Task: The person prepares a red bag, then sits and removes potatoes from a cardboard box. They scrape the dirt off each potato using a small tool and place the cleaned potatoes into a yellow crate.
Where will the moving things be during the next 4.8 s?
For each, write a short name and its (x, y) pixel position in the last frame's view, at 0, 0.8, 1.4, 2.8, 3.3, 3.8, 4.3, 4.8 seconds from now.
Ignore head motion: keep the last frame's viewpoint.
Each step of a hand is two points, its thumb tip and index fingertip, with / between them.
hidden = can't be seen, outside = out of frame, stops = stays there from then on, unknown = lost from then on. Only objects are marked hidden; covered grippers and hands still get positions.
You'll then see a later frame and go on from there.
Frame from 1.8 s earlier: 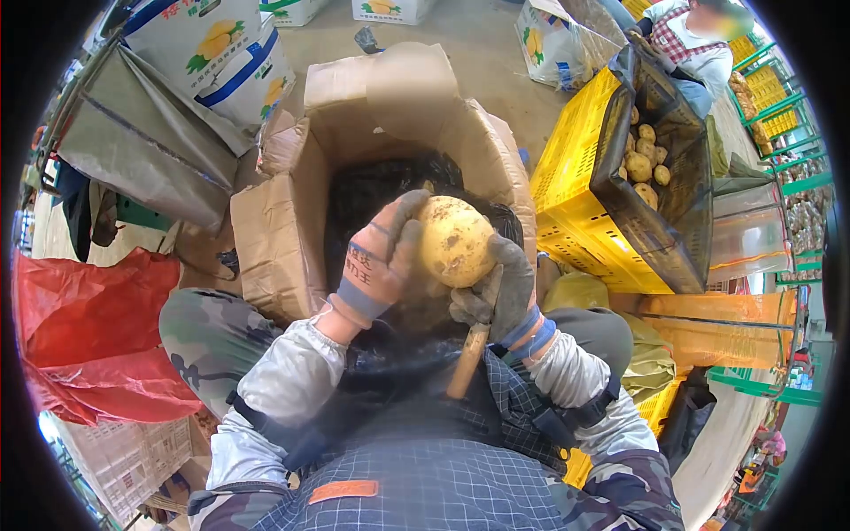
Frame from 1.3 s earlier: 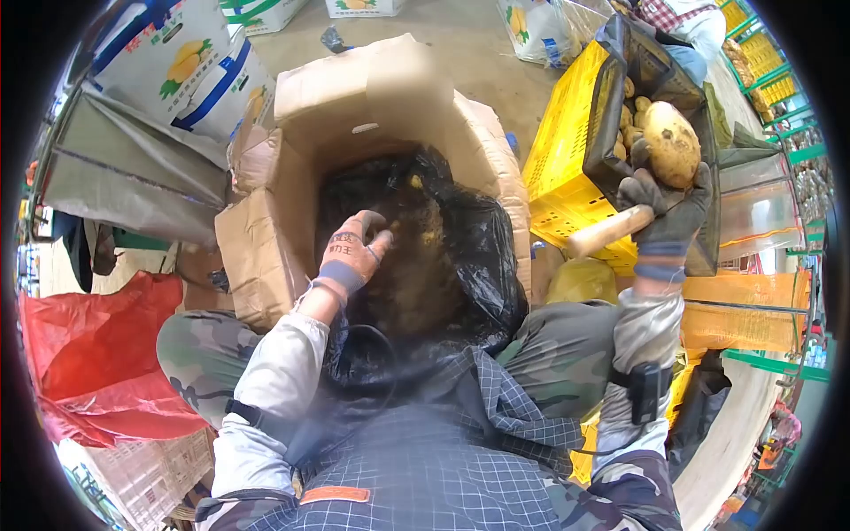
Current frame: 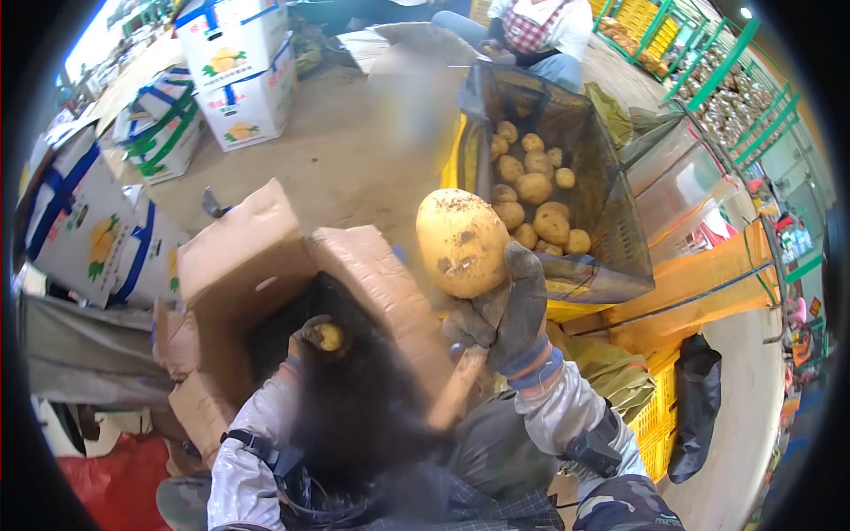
large yellow potato: (462, 243) (285, 461) (268, 443) hidden hidden hidden hidden hidden
wooden-handled knife: (475, 356) (424, 487) (368, 438) (599, 433) (635, 411) (340, 486) (364, 479) (372, 487)
small round potato: (327, 337) (296, 514) (286, 496) (341, 476) (316, 477) (291, 486) (319, 477) (323, 477)
left hand: (342, 344)/(335, 325) (248, 486)/(287, 447) (255, 473)/(271, 440) (359, 490)/(353, 448) (279, 456)/(324, 447) (321, 514)/(261, 455) (314, 507)/(286, 465) (289, 477)/(293, 434)
right hand: (519, 242)/(447, 245) (393, 499)/(395, 493) (361, 447)/(357, 426) (581, 433)/(584, 431) (618, 425)/(626, 409) (307, 479)/(293, 459) (354, 449)/(327, 469) (358, 506)/(329, 450)

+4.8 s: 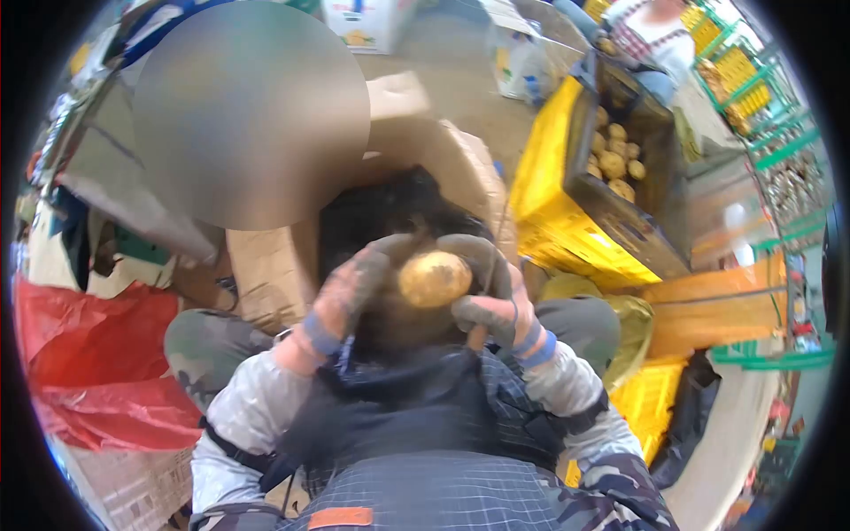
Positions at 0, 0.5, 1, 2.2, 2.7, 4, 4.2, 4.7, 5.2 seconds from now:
wooden-handled knife: (487, 292) (524, 285) (505, 254) (510, 294) (517, 255) (533, 188) (531, 190) (526, 189) (451, 265)
small round potato: (434, 280) hidden (314, 177) (67, 417) hidden hidden hidden hidden hidden
oval muddy potato: hidden hidden hidden hidden hidden hidden hidden (361, 237) (401, 249)
right hand: (466, 311)/(454, 250) (511, 236)/(503, 223) (470, 258)/(468, 240) (483, 255)/(482, 244) (486, 257)/(487, 242) (519, 208)/(517, 187) (526, 209)/(525, 188) (517, 208)/(519, 184) (453, 280)/(452, 253)

